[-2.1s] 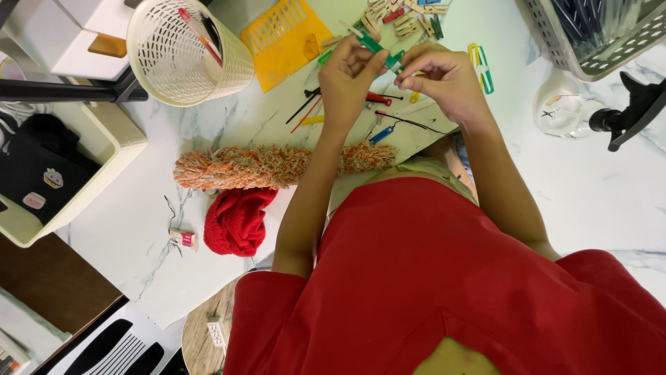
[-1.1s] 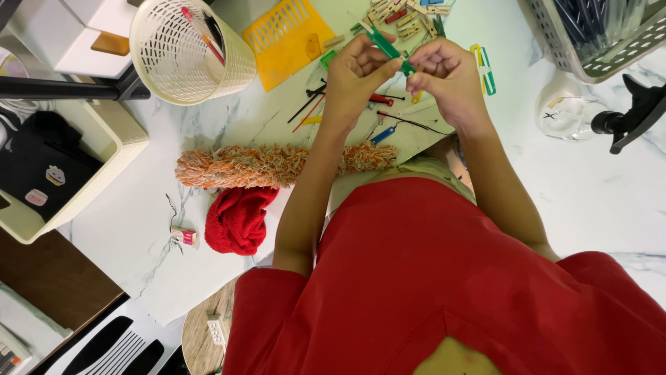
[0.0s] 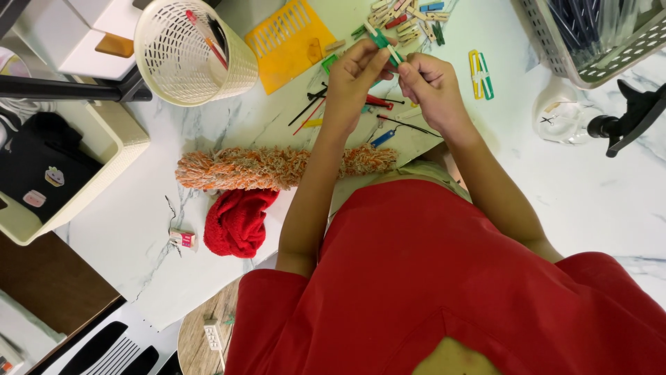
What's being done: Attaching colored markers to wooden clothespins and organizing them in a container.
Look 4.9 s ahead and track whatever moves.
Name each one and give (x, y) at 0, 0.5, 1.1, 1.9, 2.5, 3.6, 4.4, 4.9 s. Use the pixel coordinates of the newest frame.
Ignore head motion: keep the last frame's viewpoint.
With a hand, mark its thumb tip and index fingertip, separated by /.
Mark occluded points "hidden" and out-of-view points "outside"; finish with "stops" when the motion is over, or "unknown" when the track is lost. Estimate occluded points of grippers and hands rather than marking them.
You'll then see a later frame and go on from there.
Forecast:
green and white paper fastener: (387, 49) (385, 54) (400, 76) (398, 60) (398, 59) (395, 62) (388, 53) (394, 59)
left hand: (384, 54)/(393, 45) (377, 50)/(380, 31) (390, 69)/(391, 50) (378, 53)/(390, 39) (386, 54)/(385, 47) (385, 50)/(381, 41) (391, 56)/(377, 37) (388, 56)/(372, 45)
right hand: (404, 65)/(410, 87) (402, 70)/(405, 92) (404, 72)/(410, 94) (411, 61)/(408, 80) (405, 63)/(406, 83) (404, 66)/(399, 83) (403, 63)/(399, 79) (391, 73)/(396, 61)

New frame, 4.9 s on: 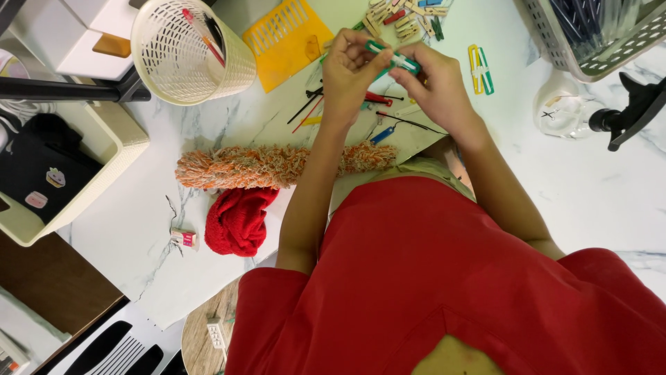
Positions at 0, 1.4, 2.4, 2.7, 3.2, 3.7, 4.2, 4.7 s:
green and white paper fastener: (393, 57) (387, 50) (387, 57) (387, 53) (386, 52) (383, 55) (397, 58) (427, 76)
left hand: (388, 55)/(371, 43) (388, 60)/(382, 28) (384, 53)/(379, 36) (378, 50)/(373, 38) (379, 48)/(374, 37) (378, 52)/(372, 44) (391, 54)/(386, 46) (433, 69)/(433, 64)
right hand: (391, 72)/(396, 60) (397, 60)/(402, 56) (401, 59)/(396, 50) (393, 67)/(398, 50) (395, 59)/(398, 46) (388, 62)/(395, 48) (398, 64)/(405, 52) (447, 86)/(454, 76)

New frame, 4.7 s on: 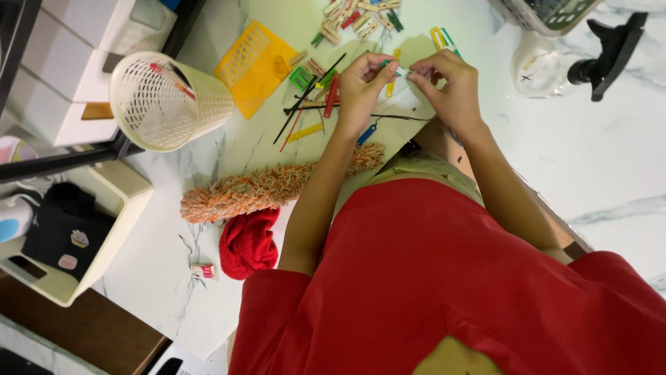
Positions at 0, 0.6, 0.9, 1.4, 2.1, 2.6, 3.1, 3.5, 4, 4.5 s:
green and white paper fastener: (399, 70) (434, 60) (456, 48) (467, 48) stops
green plastic strip: (353, 77) (353, 77) (361, 71) (376, 60) (343, 86) (319, 98) (296, 110) (310, 110) (303, 110) (300, 117)
yellow plastic strip: (393, 73) (393, 73) (393, 73) (393, 73) (404, 76) (337, 122) (321, 129) (315, 108) (324, 142) hidden
white plastic strip: hidden hidden (407, 97) (407, 97) (408, 70) (353, 90) (300, 109) (310, 105) (303, 109) hidden
red plastic strip: (357, 102) (357, 102) (357, 102) (357, 102) (357, 102) (354, 99) (351, 96) (341, 85) (328, 111) (313, 123)
left hand: (394, 65)/(393, 61) (431, 67)/(426, 44) (393, 60)/(397, 53) (377, 68)/(377, 50) (351, 84)/(356, 81) (324, 104)/(335, 99) (309, 109)/(314, 109) (325, 108)/(327, 105) (314, 103)/(323, 101) (307, 113)/(307, 104)
right hand: (411, 77)/(415, 67) (459, 75)/(467, 73) (480, 54)/(487, 47) (418, 102)/(424, 90) (419, 81)/(429, 70) (357, 111)/(353, 100) (365, 101)/(367, 97) (352, 97)/(358, 90) (353, 109)/(340, 97) (332, 106)/(333, 101)

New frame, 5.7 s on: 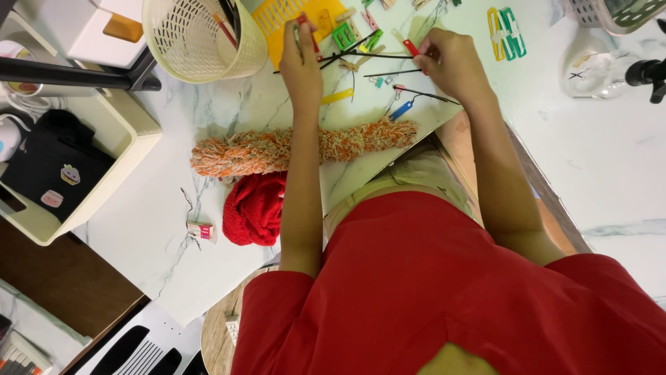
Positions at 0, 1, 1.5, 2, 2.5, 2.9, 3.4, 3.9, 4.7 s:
green plastic strip: hidden hidden (339, 87) (348, 77) (356, 67) (383, 69) hidden hidden hidden
yellow plastic strip: hidden (320, 90) (350, 86) (359, 79) (363, 68) (389, 66) hidden hidden (432, 43)
red plastic strip: (309, 34) (300, 89) (343, 75) (373, 82) (376, 77) (387, 76) (402, 75) (442, 70) (444, 47)
red plastic strip: (410, 47) (308, 95) (349, 81) (373, 86) (375, 81) hidden hidden hidden hidden
yellow plastic strip: (336, 97) (333, 99) (360, 56) (351, 66) (360, 62) hidden hidden hidden hidden
blue plastic strip: (401, 110) (401, 110) (401, 110) (401, 105) (403, 76) (387, 63) (379, 64) (420, 64) (410, 52)
left hand: (304, 27)/(312, 28) (286, 63)/(296, 77) (327, 42)/(336, 34) (333, 42)/(356, 47) (345, 43)/(357, 41) (376, 35)/(383, 29) (376, 24)/(389, 25) (437, 15)/(454, 15) (435, 11)/(436, 5)
right hand: (417, 60)/(424, 54) (346, 106)/(342, 93) (372, 68)/(381, 60) (411, 111)/(404, 100) (420, 83)/(426, 78) (404, 73)/(412, 66) (420, 97)/(421, 80) (513, 26)/(536, 6) (495, 9)/outside

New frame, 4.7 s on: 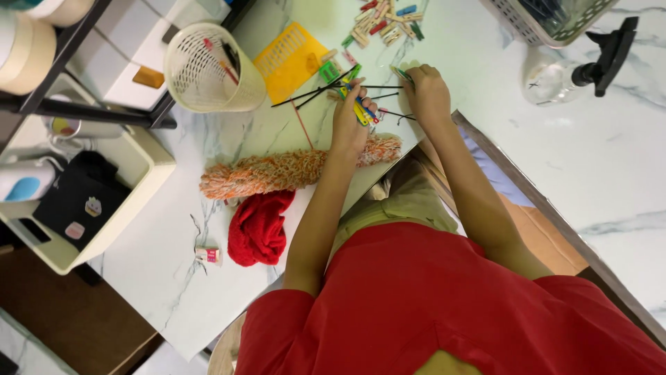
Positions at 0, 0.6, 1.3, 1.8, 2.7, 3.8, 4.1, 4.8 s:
left hand: (357, 87)/(358, 83) (222, 95)/(231, 81) (174, 61)/(161, 49) (193, 72)/(194, 65) (218, 80)/(211, 75) (214, 87)/(208, 83) (210, 86)/(213, 81) (211, 99)/(213, 98)
right hand: (405, 83)/(410, 76) (241, 131)/(216, 104) (180, 115)/(157, 101) (189, 122)/(173, 120) (192, 125)/(168, 122) (192, 127)/(172, 122) (192, 126)/(169, 121) (193, 124)/(177, 120)

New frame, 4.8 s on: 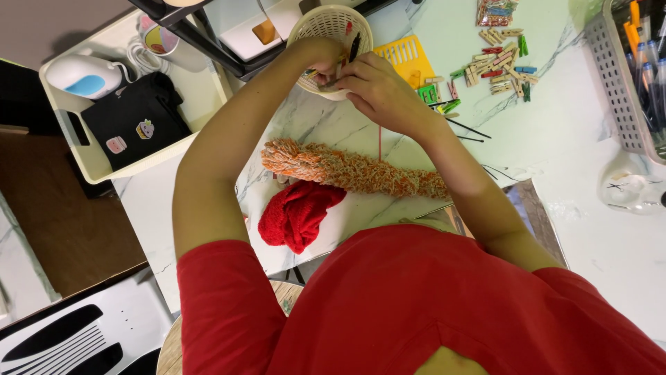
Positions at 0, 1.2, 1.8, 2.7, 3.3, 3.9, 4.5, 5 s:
thin red cable tie: (380, 144) (380, 144) (391, 153) (376, 144) (404, 125) (401, 130) (395, 155) (392, 154)
black cable tie: hidden (392, 113) (392, 113) (391, 122) (395, 130) (400, 137) (412, 132) (388, 142)
black cable tie: (466, 127) (466, 127) (466, 127) (466, 127) (466, 127) (438, 128) (431, 141) (396, 141)
orange and white fluffy duster: (356, 173) (356, 173) (364, 185) stops
left hand: (328, 79)/(330, 80) (357, 47)/(349, 33) (382, 172)/(376, 171) (355, 119)/(360, 125) (408, 132)/(406, 123) (403, 128)/(403, 124) (403, 114)/(414, 119) (387, 111)/(395, 122)
right hand: (348, 98)/(340, 88) (407, 85)/(403, 80) (404, 149)/(399, 142) (405, 126)/(409, 125) (413, 133)/(417, 130) (439, 127)/(441, 127) (415, 121)/(422, 116) (424, 126)/(423, 123)

